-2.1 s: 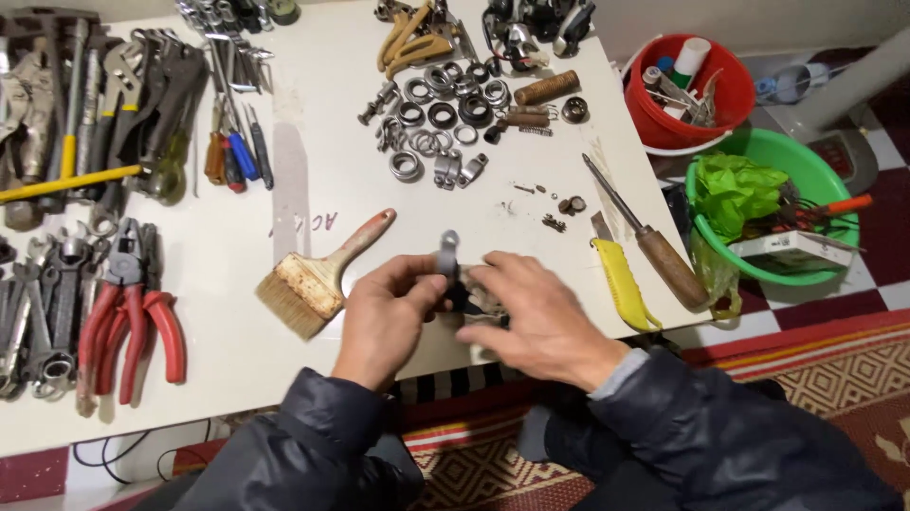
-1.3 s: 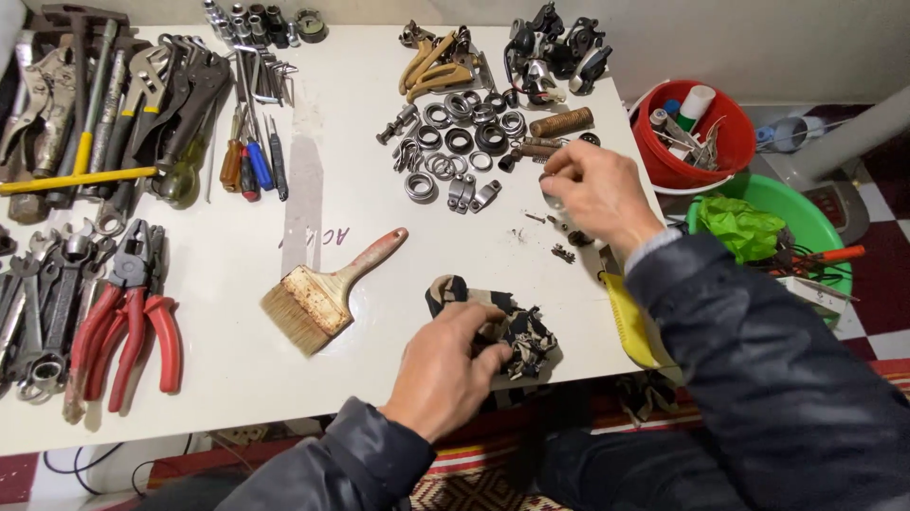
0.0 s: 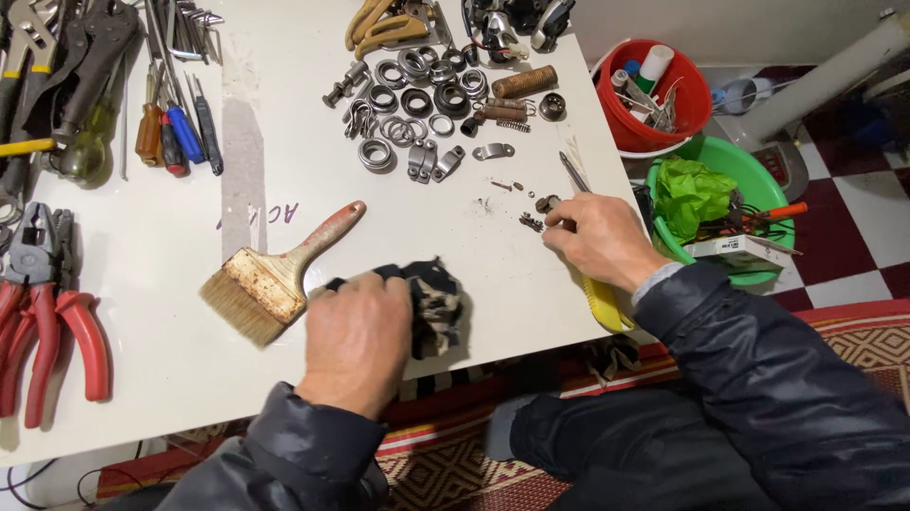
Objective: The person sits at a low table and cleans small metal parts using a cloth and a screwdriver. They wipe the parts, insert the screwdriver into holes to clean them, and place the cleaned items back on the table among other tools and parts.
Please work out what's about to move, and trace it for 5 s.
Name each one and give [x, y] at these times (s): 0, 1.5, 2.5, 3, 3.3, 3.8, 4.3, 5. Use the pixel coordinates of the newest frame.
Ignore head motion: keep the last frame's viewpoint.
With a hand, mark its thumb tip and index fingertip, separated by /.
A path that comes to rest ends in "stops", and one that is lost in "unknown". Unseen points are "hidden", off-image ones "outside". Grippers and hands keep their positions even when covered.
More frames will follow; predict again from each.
black and beige striped cloth: [415, 301] [420, 326] stops
small dark metal linkage part: [532, 221] [490, 298] [460, 261] [423, 231] [425, 229] [433, 232] stops
wooden-handled screwdriver: [580, 179] [580, 179] [619, 233] [605, 276] [592, 285] stops
left hand: [392, 298]/[394, 306] [497, 307]/[491, 280] [451, 263]/[464, 258] [413, 234]/[428, 224] [417, 234]/[429, 219] [422, 238]/[434, 220] stops
right hand: [543, 232]/[545, 222] [497, 305]/[489, 296] [626, 273]/[641, 252] [656, 321]/[630, 281] [642, 330]/[618, 295] [635, 333]/[612, 299] [639, 333]/[610, 308] [641, 328]/[609, 306]

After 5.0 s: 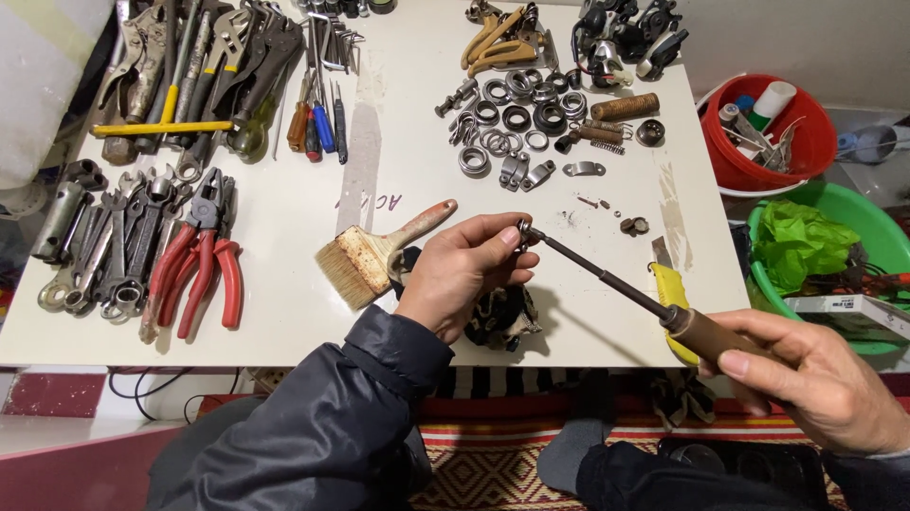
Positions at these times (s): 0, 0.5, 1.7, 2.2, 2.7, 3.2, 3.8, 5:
small dark metal linkage part: [525, 236] [522, 239] [525, 244] [526, 251] [524, 250] [521, 262] [519, 254] [503, 240]
wooden-handled screwdriver: [671, 317] [666, 327] [664, 342] [666, 339] [659, 354] [659, 344] [660, 343] [668, 327]
left hand: [515, 237]/[526, 222] [516, 242]/[525, 226] [521, 242]/[526, 238] [525, 250]/[527, 247] [519, 248]/[523, 243] [522, 252]/[515, 261] [515, 248]/[518, 249] [494, 229]/[503, 224]
right hand: [723, 358]/[689, 334] [708, 373]/[687, 337] [714, 378]/[680, 377] [693, 371]/[689, 335] [688, 381]/[661, 364] [665, 380]/[693, 327] [710, 378]/[688, 340] [726, 370]/[701, 325]

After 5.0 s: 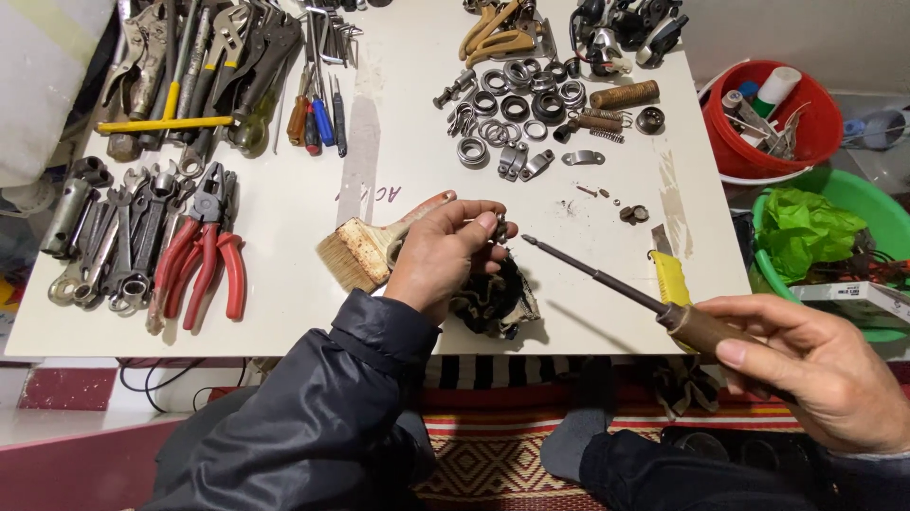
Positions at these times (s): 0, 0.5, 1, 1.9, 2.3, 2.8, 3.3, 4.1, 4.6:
small dark metal linkage part: [500, 229] [512, 230] [510, 225] [523, 232] [523, 231] [517, 233] [519, 228] [522, 229] [523, 236]
wooden-handled screwdriver: [667, 312] [665, 311] [666, 311] [665, 311] [665, 311] [653, 324] [660, 309] [662, 319] [651, 339]
left hand: [491, 217]/[500, 212] [499, 225]/[513, 213] [493, 218]/[505, 210] [516, 245]/[520, 218] [511, 242]/[521, 224] [507, 234]/[518, 220] stops
right hand: [725, 355]/[700, 310] [720, 351]/[695, 309] [722, 349]/[699, 307] [720, 350]/[696, 308] [723, 349]/[697, 308] [701, 357]/[664, 330] [684, 346]/[697, 304] [689, 349]/[689, 313] [689, 359]/[661, 343]

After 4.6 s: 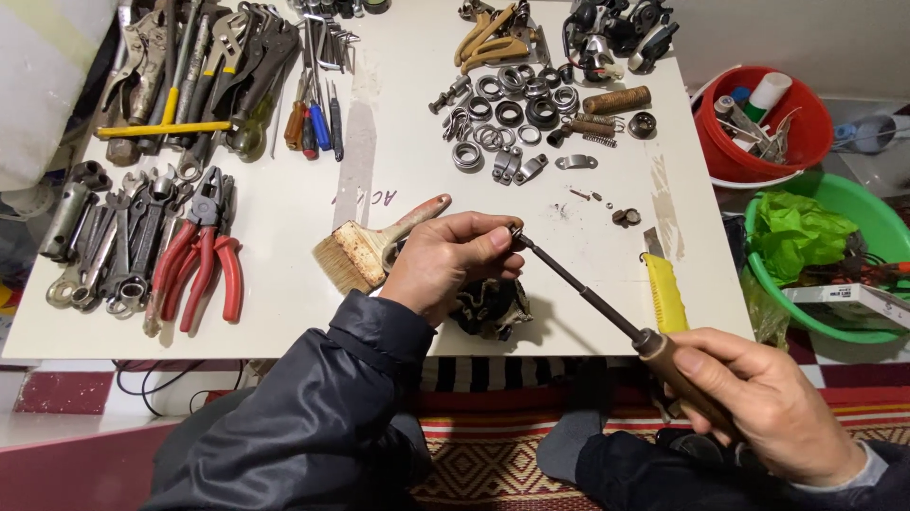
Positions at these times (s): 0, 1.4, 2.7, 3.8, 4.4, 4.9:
wooden-handled screwdriver: [644, 341] [633, 339] [664, 313] [648, 322] [648, 320] [651, 333]
left hand: [506, 236]/[517, 227] [501, 230]/[511, 226] [507, 235]/[507, 239] [491, 214]/[501, 212] [506, 244]/[506, 222] [513, 252]/[517, 227]
right hand: [682, 360]/[654, 344] [666, 350]/[647, 368] [704, 330]/[702, 308] [665, 362]/[674, 311] [667, 362]/[675, 310] [683, 377]/[670, 330]

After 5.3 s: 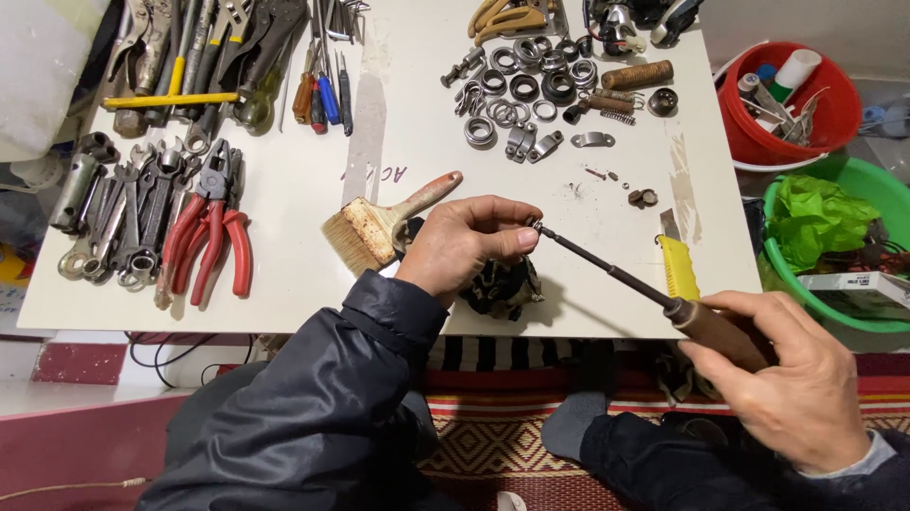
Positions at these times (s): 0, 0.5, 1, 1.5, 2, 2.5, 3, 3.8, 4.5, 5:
black and beige striped cloth: [499, 282] [499, 282] [499, 282] [499, 282] [499, 282] [507, 247] [528, 233] [524, 263] [516, 256] [526, 265]
wooden-handled screwdriver: [675, 308] [664, 337] [658, 334] [665, 341] [669, 328] [663, 323] [660, 325] [663, 323] [654, 331] [650, 334]
left hand: [533, 242]/[536, 218] [533, 239]/[536, 215] [535, 242]/[540, 214] [533, 237]/[540, 214] [522, 217]/[522, 198] [491, 237]/[456, 234] [503, 212]/[483, 207] [505, 275]/[506, 242] [499, 180]/[511, 209] [528, 231]/[536, 226]
right hand: [688, 347]/[708, 301] [707, 356]/[672, 345] [686, 374]/[670, 336] [708, 352]/[669, 343] [700, 353]/[671, 331] [690, 352]/[670, 327] [685, 352]/[669, 328] [688, 352]/[669, 326] [675, 362]/[659, 332] [671, 368]/[656, 330]

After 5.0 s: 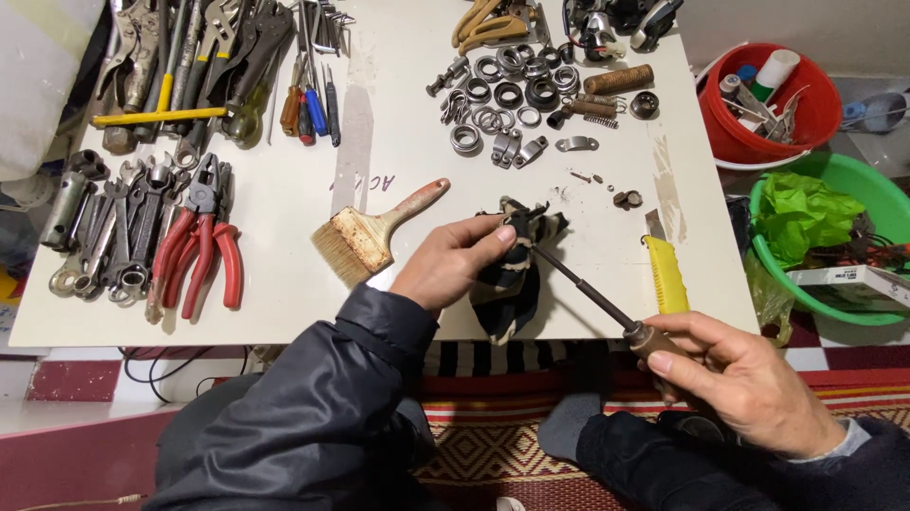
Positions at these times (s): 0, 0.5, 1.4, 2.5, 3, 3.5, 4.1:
black and beige striped cloth: [509, 267] [509, 295] [515, 291] [511, 291] [502, 295] [493, 307] [491, 288]
small dark metal linkage part: [518, 231] [531, 250] [526, 253] [523, 251] [515, 251] [503, 264] hidden
wooden-handled screwdriver: [636, 332] [637, 340] [625, 363] [617, 351] [632, 330] [603, 349] [620, 346]
left hand: [511, 234]/[521, 229] [517, 222]/[496, 259] [510, 222]/[488, 260] [509, 213]/[486, 253] [497, 219]/[481, 259] [489, 233]/[473, 269] [495, 213]/[475, 248]
right hand: [657, 364]/[641, 327] [631, 382]/[646, 328] [642, 372]/[607, 384] [624, 360]/[618, 387] [637, 362]/[653, 307] [622, 385]/[606, 336] [667, 360]/[639, 394]

